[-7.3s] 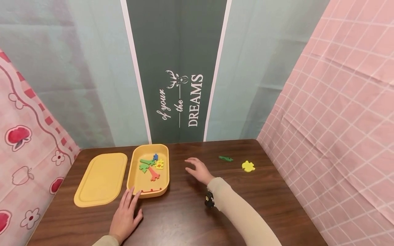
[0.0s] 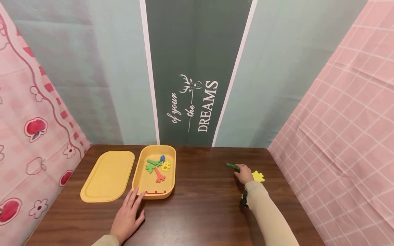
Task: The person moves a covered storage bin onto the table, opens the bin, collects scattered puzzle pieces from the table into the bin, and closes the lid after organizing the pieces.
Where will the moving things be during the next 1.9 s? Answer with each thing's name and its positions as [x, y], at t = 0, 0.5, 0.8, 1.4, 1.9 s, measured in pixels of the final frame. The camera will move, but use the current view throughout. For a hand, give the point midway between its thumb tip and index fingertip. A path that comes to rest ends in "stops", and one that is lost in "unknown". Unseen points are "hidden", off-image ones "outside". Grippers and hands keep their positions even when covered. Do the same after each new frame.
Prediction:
dark green puzzle piece: [233, 167] [232, 168] [231, 169] [230, 176] [230, 179]
right hand: [240, 170] [239, 173] [237, 174] [236, 179] [237, 183]

